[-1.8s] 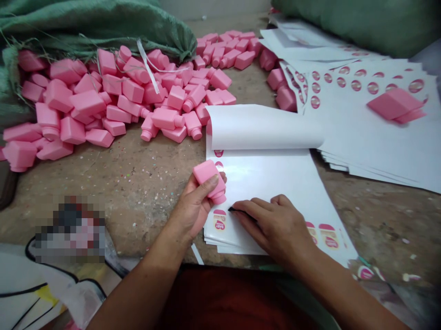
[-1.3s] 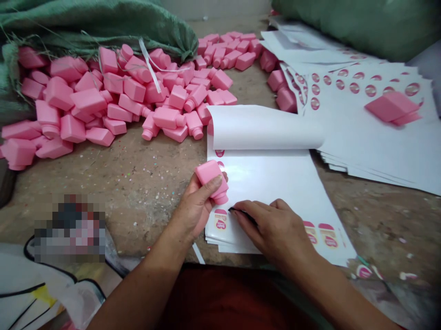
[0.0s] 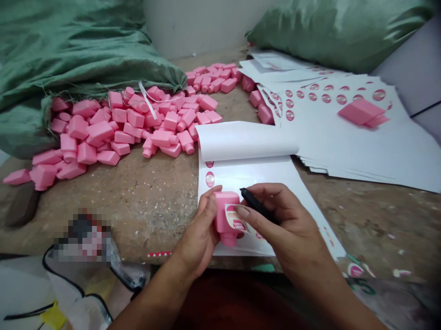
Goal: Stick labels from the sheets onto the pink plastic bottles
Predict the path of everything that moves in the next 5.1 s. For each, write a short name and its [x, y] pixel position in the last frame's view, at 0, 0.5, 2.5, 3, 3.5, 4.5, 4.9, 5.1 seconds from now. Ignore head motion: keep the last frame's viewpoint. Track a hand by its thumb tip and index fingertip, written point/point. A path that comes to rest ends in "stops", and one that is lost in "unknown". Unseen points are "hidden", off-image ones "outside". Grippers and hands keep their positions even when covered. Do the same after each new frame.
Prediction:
black tweezers: [258, 206] [256, 207] [239, 210] [232, 195] [231, 195] [230, 196] [231, 199] [227, 222]
left hand: [214, 194]/[223, 189] [210, 195]/[226, 191] [118, 161]/[113, 155] [191, 169]/[193, 166] [202, 172]/[199, 166] [200, 173]/[200, 168] [199, 172]/[200, 168] [197, 170]/[199, 168]
right hand: [238, 206]/[246, 195] [240, 206]/[241, 194] [237, 212]/[241, 218] [225, 191]/[224, 194] [224, 191]/[225, 194] [223, 193]/[224, 197] [222, 197]/[220, 195] [218, 221]/[212, 205]

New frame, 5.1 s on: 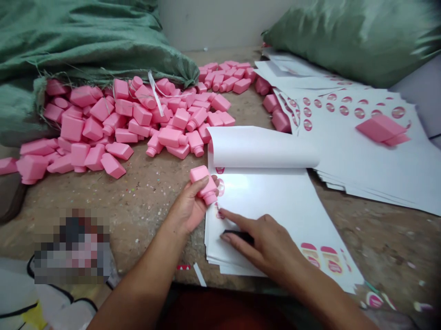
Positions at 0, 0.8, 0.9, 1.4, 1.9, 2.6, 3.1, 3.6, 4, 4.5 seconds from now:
pink plastic bottle: [204, 184] [249, 242] [252, 244] [254, 242] [253, 244] [210, 281] hidden hidden hidden hidden
pink plastic bottle: [113, 166] [113, 166] [113, 166] [113, 166] [113, 166] [113, 166] [113, 166] [135, 163] [255, 216] [253, 217]
black tweezers: [240, 237] [302, 241] [301, 241] [298, 238] [302, 229] [287, 224] [311, 244] [332, 262] [310, 255] [306, 252]
pink and cream label: [220, 213] [268, 248] [268, 249] [264, 241] [257, 242] [212, 279] hidden hidden hidden hidden
left hand: [209, 177]/[210, 174] [228, 207]/[241, 203] [228, 208]/[244, 204] [233, 211]/[245, 207] [264, 235]/[249, 214] [223, 329]/[204, 237] [73, 227]/[82, 209] [155, 174]/[146, 161] [275, 212]/[267, 202] [272, 212]/[267, 204]
right hand: [229, 235]/[221, 216] [273, 234]/[283, 228] [273, 235]/[283, 228] [269, 230]/[280, 224] [276, 224]/[269, 218] [263, 224]/[260, 225] unknown

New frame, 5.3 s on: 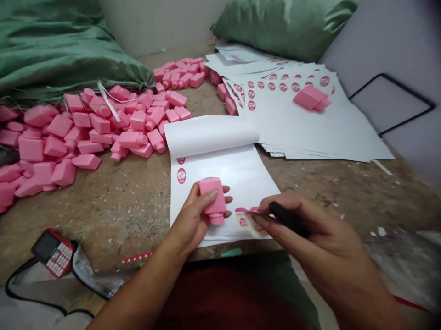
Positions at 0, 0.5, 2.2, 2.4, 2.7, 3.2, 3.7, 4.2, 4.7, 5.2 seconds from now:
pink plastic bottle: [213, 199] [220, 212] [70, 317] hidden hidden hidden hidden hidden hidden hidden
pink plastic bottle: [63, 172] [63, 172] [63, 172] [63, 172] [63, 172] [134, 197] [234, 232] [235, 236] [234, 236] [225, 220]
black tweezers: [286, 217] [249, 204] hidden hidden hidden [272, 210] [267, 216] [267, 215] [266, 215] [270, 217]
pink and cream label: [243, 219] [225, 214] hidden hidden hidden hidden hidden hidden hidden hidden
left hand: [216, 189]/[216, 183] [196, 188]/[220, 186] outside/[78, 283] [27, 255]/[33, 241] [64, 174]/[54, 176] unknown
right hand: [252, 215]/[254, 215] [229, 204]/[237, 188] unknown

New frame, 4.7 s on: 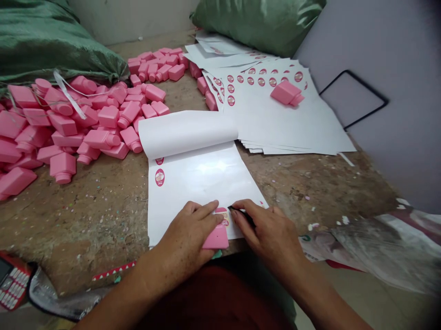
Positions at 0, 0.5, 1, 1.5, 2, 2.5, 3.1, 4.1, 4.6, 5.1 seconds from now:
pink plastic bottle: [216, 236] [206, 221] [194, 203] [198, 226] [196, 225] [195, 225] [189, 239] outside hidden hidden
pink plastic bottle: [62, 167] [62, 167] [62, 167] [62, 167] [62, 167] [62, 167] [62, 167] [62, 167] [62, 167] [124, 176]
black tweezers: [244, 214] [248, 215] [302, 251] [231, 218] [225, 214] [224, 214] [222, 209] hidden hidden [261, 194]
pink and cream label: [223, 217] [223, 217] [257, 230] [206, 229] [202, 226] [202, 218] [190, 231] hidden hidden hidden
left hand: [211, 248]/[225, 218] [218, 235]/[215, 212] [211, 207]/[200, 204] [182, 198]/[201, 198] [174, 197]/[197, 195] [205, 223]/[199, 199] [211, 260]/[190, 206] outside/[38, 325] [44, 177]/[35, 176] unknown
right hand: [238, 208]/[232, 209] [238, 212]/[232, 202] [270, 258]/[257, 235] [210, 219]/[216, 195] [206, 214]/[211, 195] [212, 211]/[209, 198] [202, 216]/[201, 211] unknown

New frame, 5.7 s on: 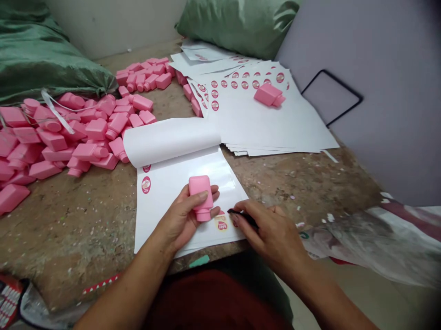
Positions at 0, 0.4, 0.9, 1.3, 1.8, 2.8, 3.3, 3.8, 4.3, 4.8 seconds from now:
pink plastic bottle: [201, 196] [201, 197] [199, 195] [201, 196] [200, 196] [204, 215] [201, 215] stops
black tweezers: [243, 216] [241, 216] [243, 216] [239, 215] [243, 218] [235, 208] [225, 207] [224, 207] [225, 203] [224, 204]
pink and cream label: [220, 221] [220, 221] [220, 221] [220, 221] [220, 221] [207, 220] [199, 217] [199, 219] [199, 213] [199, 214]
left hand: [208, 191]/[206, 183] [207, 192]/[206, 183] [204, 190]/[205, 183] [206, 191]/[205, 182] [204, 190]/[205, 182] [186, 193]/[199, 188] [176, 194]/[196, 190] [183, 197]/[194, 192] stops
right hand: [238, 214]/[234, 214] [235, 211]/[233, 216] [235, 213]/[232, 215] [233, 210]/[232, 215] [232, 215]/[228, 214] [211, 209]/[220, 192] [203, 206]/[212, 190] [204, 208]/[211, 194] [204, 204]/[214, 188] [204, 203]/[212, 187]

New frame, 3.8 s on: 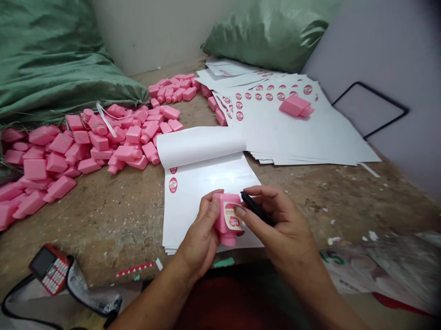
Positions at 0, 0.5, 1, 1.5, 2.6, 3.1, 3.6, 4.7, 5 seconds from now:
pink plastic bottle: [229, 218] [229, 215] [227, 216] [228, 223] outside hidden hidden hidden hidden
pink plastic bottle: [61, 188] [61, 188] [61, 188] [61, 188] [61, 188] [61, 188] [82, 178] [242, 195] [244, 195]
black tweezers: [258, 208] [260, 204] [258, 205] [269, 203] hidden hidden [292, 221] [289, 222] [287, 221]
left hand: [217, 195]/[225, 193] [218, 195]/[224, 193] [217, 196]/[223, 192] [238, 222]/[226, 201] outside [51, 201]/[46, 196] [99, 181]/[88, 177] [260, 186]/[256, 182] [261, 186]/[256, 183]
right hand: [238, 207]/[244, 195] [238, 203]/[247, 190] [238, 202]/[244, 189] [246, 199]/[248, 197] unknown

